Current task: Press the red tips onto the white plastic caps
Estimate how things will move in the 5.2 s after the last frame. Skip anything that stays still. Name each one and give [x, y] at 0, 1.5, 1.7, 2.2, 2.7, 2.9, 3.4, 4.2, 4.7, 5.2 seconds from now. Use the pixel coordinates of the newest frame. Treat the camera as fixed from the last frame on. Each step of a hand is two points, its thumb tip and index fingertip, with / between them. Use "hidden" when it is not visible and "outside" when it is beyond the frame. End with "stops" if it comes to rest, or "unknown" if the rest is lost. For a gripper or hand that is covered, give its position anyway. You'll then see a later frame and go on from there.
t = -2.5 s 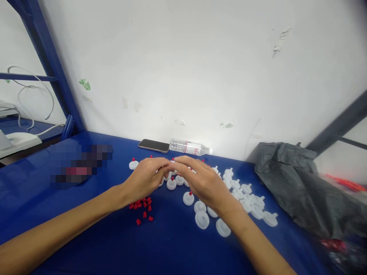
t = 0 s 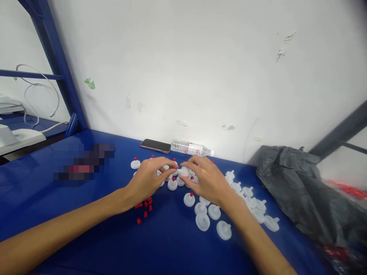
white plastic cap: [184, 172] [209, 156] [226, 157] [218, 170] stops
white plastic cap: hidden hidden hidden hidden hidden [231, 165] [197, 159] [181, 171] [180, 172] [227, 153]
small red tip: [176, 167] [202, 154] [220, 154] [219, 165] stops
small red tip: hidden hidden hidden hidden hidden hidden [175, 163] [175, 166] [174, 169] [219, 150]
left hand: [177, 168]/[177, 169] [168, 165]/[160, 174] [166, 170]/[159, 178] [163, 188]/[157, 193] [156, 207]/[157, 211] [172, 191]/[172, 193] [173, 166]/[176, 163] [172, 170]/[175, 170] [173, 168]/[176, 173] [167, 198]/[164, 199]
right hand: [182, 177]/[181, 166] [203, 157]/[203, 155] [219, 155]/[220, 156] [219, 163]/[221, 166] [228, 173]/[230, 173] [230, 167]/[230, 166] [196, 163]/[194, 154] [180, 177]/[174, 164] [180, 177]/[173, 167] [221, 151]/[221, 150]

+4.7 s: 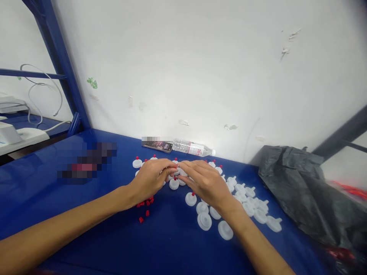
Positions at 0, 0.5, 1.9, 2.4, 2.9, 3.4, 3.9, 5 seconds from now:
white plastic cap: [182, 171] [229, 153] [225, 172] stops
white plastic cap: hidden hidden hidden hidden [219, 171] [207, 187] [197, 195] [189, 194]
small red tip: [176, 168] [222, 149] hidden [228, 168] stops
small red tip: hidden hidden hidden hidden [176, 170] [187, 176] [192, 188] [181, 191]
left hand: [174, 167]/[177, 172] [169, 197]/[165, 198] [150, 213]/[157, 209] [170, 198]/[169, 197] [179, 172]/[177, 172] [177, 180]/[186, 179] [179, 191]/[194, 190] unknown
right hand: [181, 176]/[175, 166] [223, 151]/[223, 150] [226, 160]/[227, 164] [230, 154]/[230, 160] [224, 167]/[225, 171] [197, 192]/[206, 182] [188, 202]/[196, 186] [189, 200]/[184, 188]

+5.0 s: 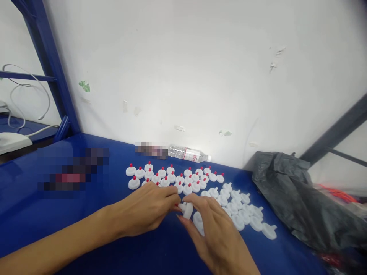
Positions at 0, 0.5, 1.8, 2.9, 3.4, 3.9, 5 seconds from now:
white plastic cap: [187, 209] [233, 161] hidden [220, 187] stops
white plastic cap: [213, 193] [213, 193] [219, 192] [195, 211] [195, 216] [187, 223] [219, 186]
small red tip: [178, 206] [229, 158] hidden [222, 182] stops
small red tip: hidden hidden [162, 201] [189, 215] [181, 215] [185, 223] [217, 180]
right hand: [186, 214]/[181, 200] [228, 162]/[228, 161] [220, 194]/[215, 192] [189, 218]/[184, 205] [190, 223]/[184, 207] [191, 233]/[180, 218] [216, 181]/[217, 181]

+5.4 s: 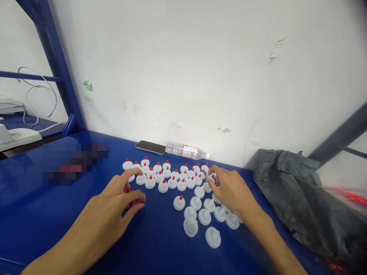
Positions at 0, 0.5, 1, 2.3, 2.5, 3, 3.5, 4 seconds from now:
white plastic cap: [210, 180] hidden hidden [206, 188] stops
white plastic cap: [200, 192] [199, 191] [181, 197] [167, 209] [167, 211] [206, 177] [200, 189] hidden
small red tip: hidden [151, 196] [158, 202] [160, 208] [161, 210] [198, 175] [202, 183] hidden
left hand: [139, 199]/[143, 198] [149, 197]/[152, 195] [158, 204]/[159, 201] unknown
right hand: [210, 178]/[210, 176] [203, 188]/[203, 191] [177, 202]/[176, 194] [170, 220]/[163, 211] [170, 222]/[161, 213] [203, 176]/[199, 174] [201, 185]/[201, 188] [197, 201]/[194, 197]

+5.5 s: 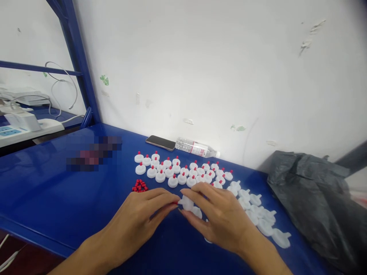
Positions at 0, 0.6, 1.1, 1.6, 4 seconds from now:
white plastic cap: [187, 202] [181, 206] [191, 188] [205, 191] [200, 192]
white plastic cap: [201, 223] [201, 223] [201, 223] [201, 223] [180, 209]
small red tip: [177, 202] [171, 201] [181, 193] [206, 186] [204, 189]
small red tip: hidden hidden hidden [144, 195] [171, 202]
right hand: [186, 208]/[182, 192] [178, 215]/[177, 196] [195, 197]/[183, 190] [206, 188]/[206, 189] [179, 215]/[171, 199]

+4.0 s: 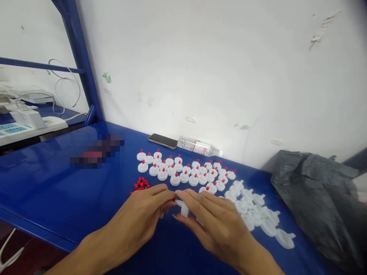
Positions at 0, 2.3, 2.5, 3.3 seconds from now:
white plastic cap: hidden [190, 212] [168, 210] [180, 199]
small red tip: hidden hidden [156, 192] [164, 203]
right hand: [182, 214]/[174, 197] [186, 213]/[182, 210] [180, 204]/[170, 210] [175, 197]/[185, 207]

